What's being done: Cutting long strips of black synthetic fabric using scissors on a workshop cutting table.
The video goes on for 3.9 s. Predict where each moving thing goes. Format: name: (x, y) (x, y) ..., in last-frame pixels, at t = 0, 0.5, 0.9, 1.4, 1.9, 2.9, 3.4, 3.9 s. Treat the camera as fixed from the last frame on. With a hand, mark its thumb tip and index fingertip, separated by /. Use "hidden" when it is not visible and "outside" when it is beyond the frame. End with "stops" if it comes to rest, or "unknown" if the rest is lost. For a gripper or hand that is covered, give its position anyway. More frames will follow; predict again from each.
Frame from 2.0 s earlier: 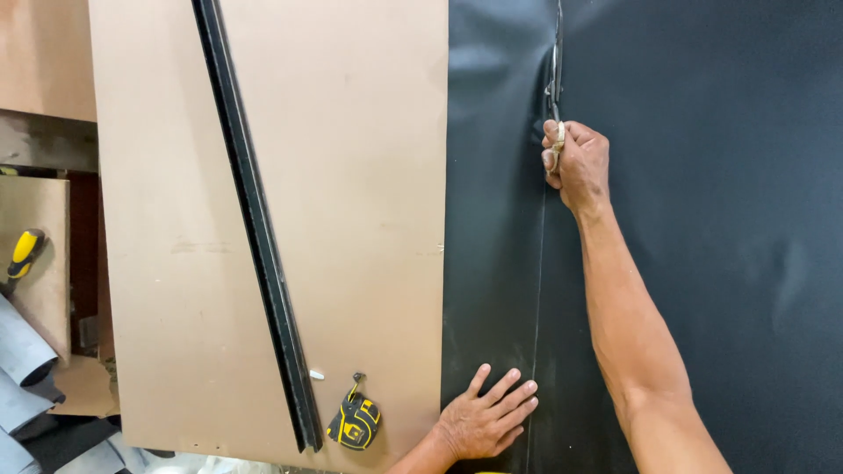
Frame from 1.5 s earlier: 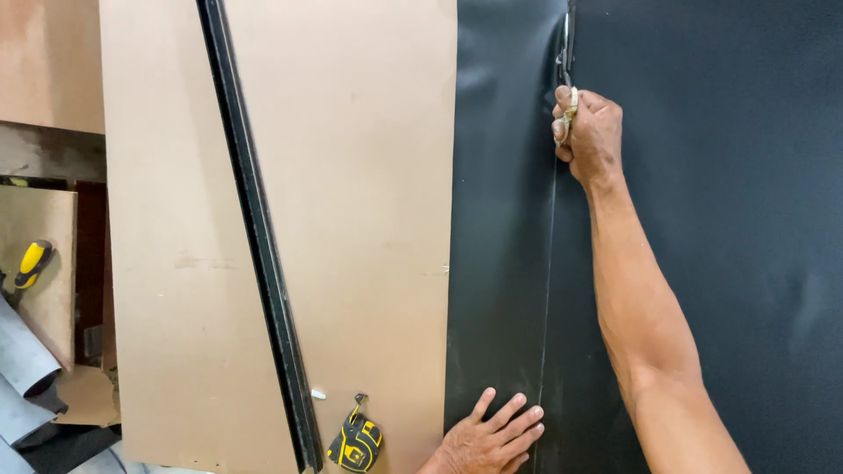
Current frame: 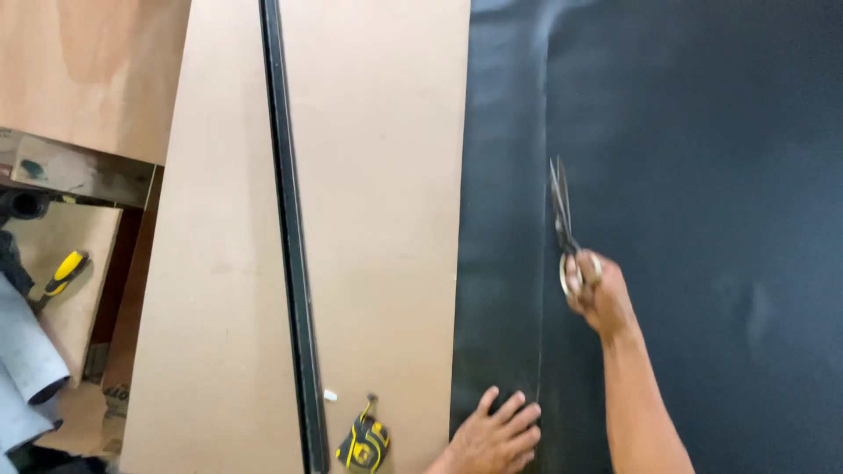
large metal scissors: (568, 237) (611, 415) (429, 444) (324, 292) stops
black synthetic fabric sheet: (652, 224) (705, 327) (736, 383) (736, 383) (762, 344) (727, 394) outside outside
left hand: (533, 452)/(536, 433) (428, 421)/(409, 440) (434, 417)/(452, 403) (329, 297)/(314, 289) (399, 405)/(370, 378) (457, 352)/(449, 354) outside outside
right hand: (579, 252)/(571, 273) (609, 459)/(611, 467) outside outside outside outside unknown

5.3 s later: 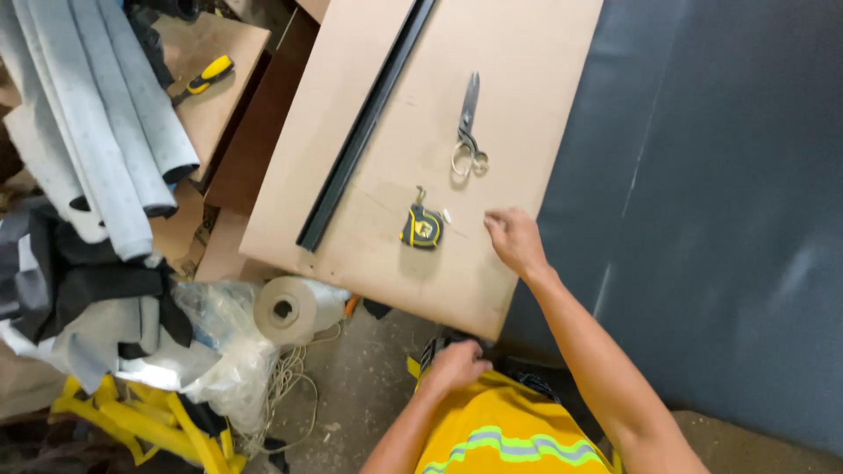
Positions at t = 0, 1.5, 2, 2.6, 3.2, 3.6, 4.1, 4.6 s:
large metal scissors: (466, 132) (646, 345) (640, 348) (623, 298) (628, 284) (629, 273) (630, 260) (631, 243)
black synthetic fabric sheet: (705, 211) (705, 211) (759, 243) (782, 237) (774, 226) (772, 222) (764, 213) (756, 203)
left hand: (491, 366)/(478, 360) (601, 311)/(577, 298) (588, 306)/(580, 302) stops
right hand: (486, 220)/(484, 215) (628, 391)/(619, 389) (622, 392)/(620, 396) (609, 327)/(605, 338) (609, 315)/(610, 327) (611, 303)/(611, 317) (613, 293)/(615, 307) (614, 274)/(613, 288)

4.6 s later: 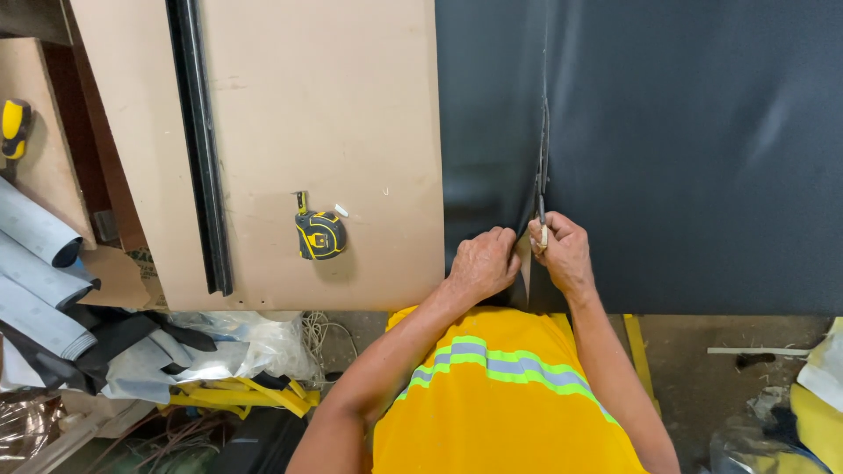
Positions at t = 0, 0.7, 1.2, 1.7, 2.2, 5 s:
large metal scissors: (541, 180) (544, 140) (546, 88) (553, 5) outside (463, 105)
black synthetic fabric sheet: (643, 158) (641, 140) (651, 109) (661, 73) (671, 32) outside
left hand: (518, 254)/(509, 253) (515, 255)/(508, 252) (517, 255)/(509, 251) (516, 253)/(509, 252) (523, 254)/(512, 249) (477, 195)/(481, 188)
right hand: (532, 219)/(533, 237) (535, 183)/(535, 202) (536, 133)/(536, 155) (544, 59)/(543, 85) outside/(548, 8) (473, 154)/(480, 167)

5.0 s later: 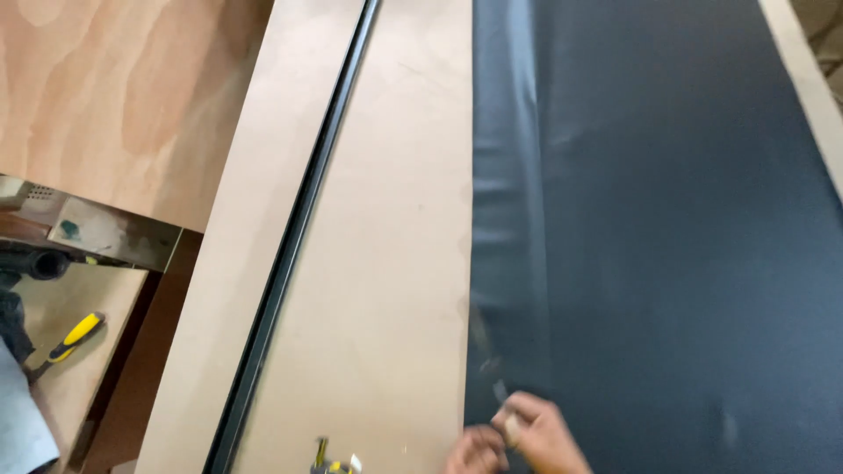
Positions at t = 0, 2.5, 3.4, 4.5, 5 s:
large metal scissors: (494, 379) (358, 438) (363, 330) outside outside
black synthetic fabric sheet: (645, 237) (663, 441) (630, 375) (617, 447) (612, 457)
left hand: (497, 453)/(499, 444) outside (375, 323)/(362, 319) outside outside
right hand: (497, 415)/(501, 426) outside outside outside outside

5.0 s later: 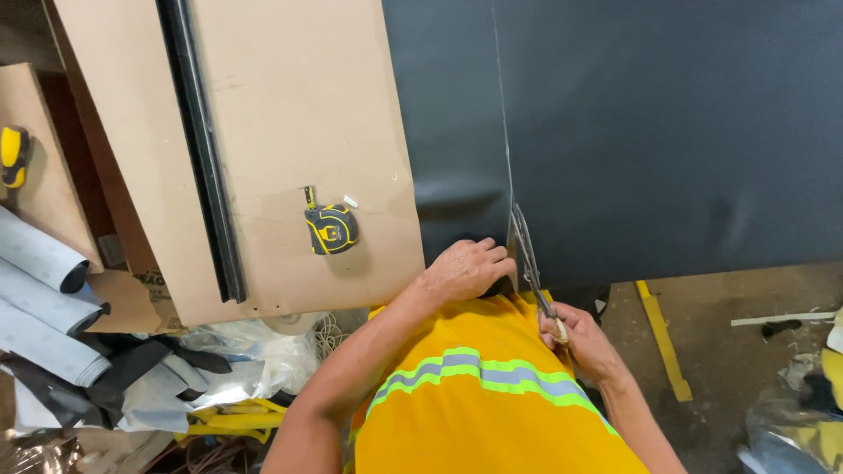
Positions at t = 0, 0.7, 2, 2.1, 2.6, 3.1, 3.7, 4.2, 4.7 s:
large metal scissors: (532, 274) (520, 224) (510, 169) (509, 165) (506, 123) (499, 80) outside outside outside
black synthetic fabric sheet: (619, 142) (612, 138) (607, 119) (607, 116) (605, 105) (605, 77) (609, 45) (613, 18) (604, 12)
left hand: (505, 269)/(503, 272) (509, 271)/(505, 272) (511, 267)/(498, 272) (511, 267)/(497, 272) (509, 264)/(496, 272) (507, 263)/(494, 269) (502, 283)/(507, 271) (416, 79)/(399, 86) (398, 36)/(380, 61)
right hand: (535, 318)/(538, 329) (513, 269)/(513, 281) (507, 225)/(510, 239) (507, 221)/(510, 236) (507, 189)/(508, 200) (507, 151)/(506, 165) (498, 77)/(504, 97) (494, 56)/(494, 80) (487, 34)/(487, 60)

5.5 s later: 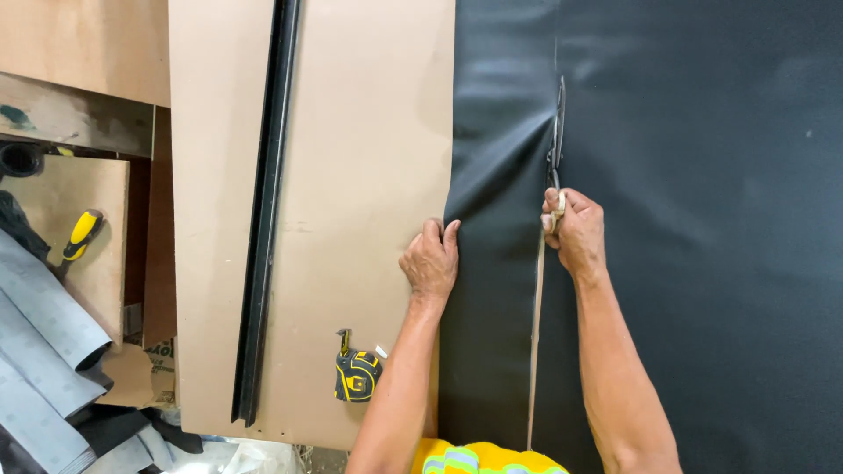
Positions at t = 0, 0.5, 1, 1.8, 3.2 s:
large metal scissors: (556, 158) (558, 112) (561, 60) outside (469, 149)
black synthetic fabric sheet: (645, 234) (645, 215) (645, 173) (641, 123) (686, 156)
right hand: (548, 185)/(544, 208) (551, 136)/(546, 162) (555, 82)/(551, 111) (555, 17)/(550, 49) (486, 202)/(479, 211)

